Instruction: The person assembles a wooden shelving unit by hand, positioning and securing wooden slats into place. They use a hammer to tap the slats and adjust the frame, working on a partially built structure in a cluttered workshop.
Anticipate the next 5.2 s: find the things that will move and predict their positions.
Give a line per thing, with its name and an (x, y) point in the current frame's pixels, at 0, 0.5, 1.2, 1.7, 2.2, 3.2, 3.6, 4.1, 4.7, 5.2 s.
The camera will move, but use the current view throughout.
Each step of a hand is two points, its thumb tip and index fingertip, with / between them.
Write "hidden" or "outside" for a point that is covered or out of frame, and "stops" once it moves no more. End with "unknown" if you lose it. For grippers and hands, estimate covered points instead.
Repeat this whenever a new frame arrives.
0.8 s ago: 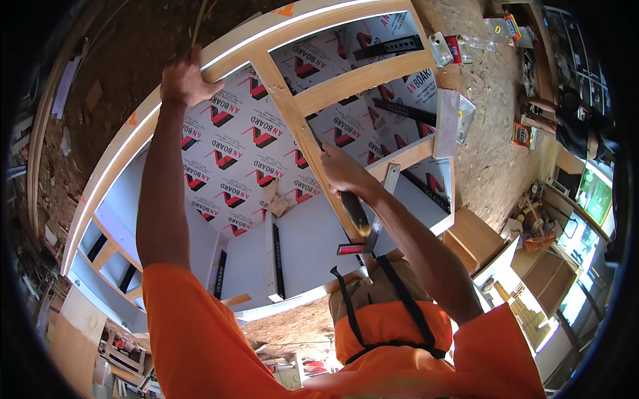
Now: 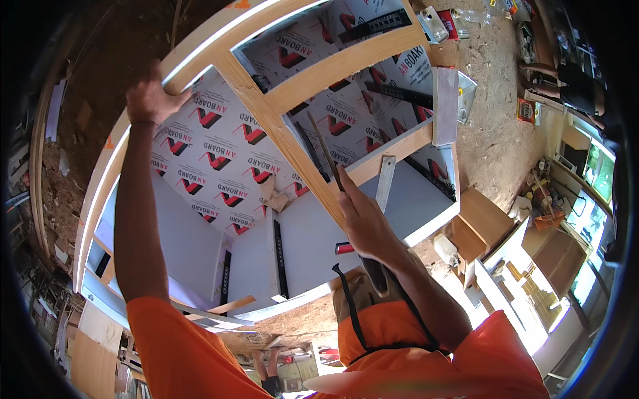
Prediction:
metal file with black handle: (343, 190) (328, 190) (363, 199) (414, 269) (415, 262) (411, 224) (438, 198) (439, 197) (452, 215) (448, 217)
left hand: (183, 89)/(157, 58) (184, 85)/(156, 55) (176, 84)/(148, 57) (280, 157)/(289, 134) (269, 159)/(280, 149) (262, 185)/(272, 155) (278, 179)/(297, 149) (289, 154)/(259, 144) (271, 113)/(258, 132) (240, 78)/(235, 90)
right hand: (342, 191)/(344, 169) (327, 184)/(330, 164) (366, 222)/(376, 187) (413, 291)/(423, 265) (413, 290)/(422, 268) (412, 250)/(419, 235) (437, 223)/(451, 210) (432, 221)/(448, 208) (442, 230)/(460, 220) (428, 113)/(461, 92)

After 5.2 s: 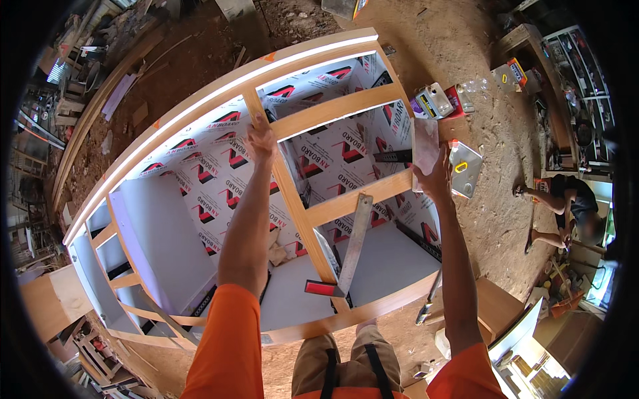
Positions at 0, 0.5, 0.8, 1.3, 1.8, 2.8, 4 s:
rectangular sanding block: (425, 153) (395, 164) (323, 173) (304, 181) (301, 184) (296, 200) (286, 189)
left hand: (260, 114)/(257, 127) (264, 134)/(256, 121) (266, 137)/(258, 125) (260, 120)/(265, 135) stops
right hand: (414, 167)/(446, 145) (388, 191)/(403, 150) (324, 181)/(316, 175) (297, 181)/(330, 173) (290, 174)/(310, 163) (290, 170)/(304, 169) (291, 157)/(309, 163)

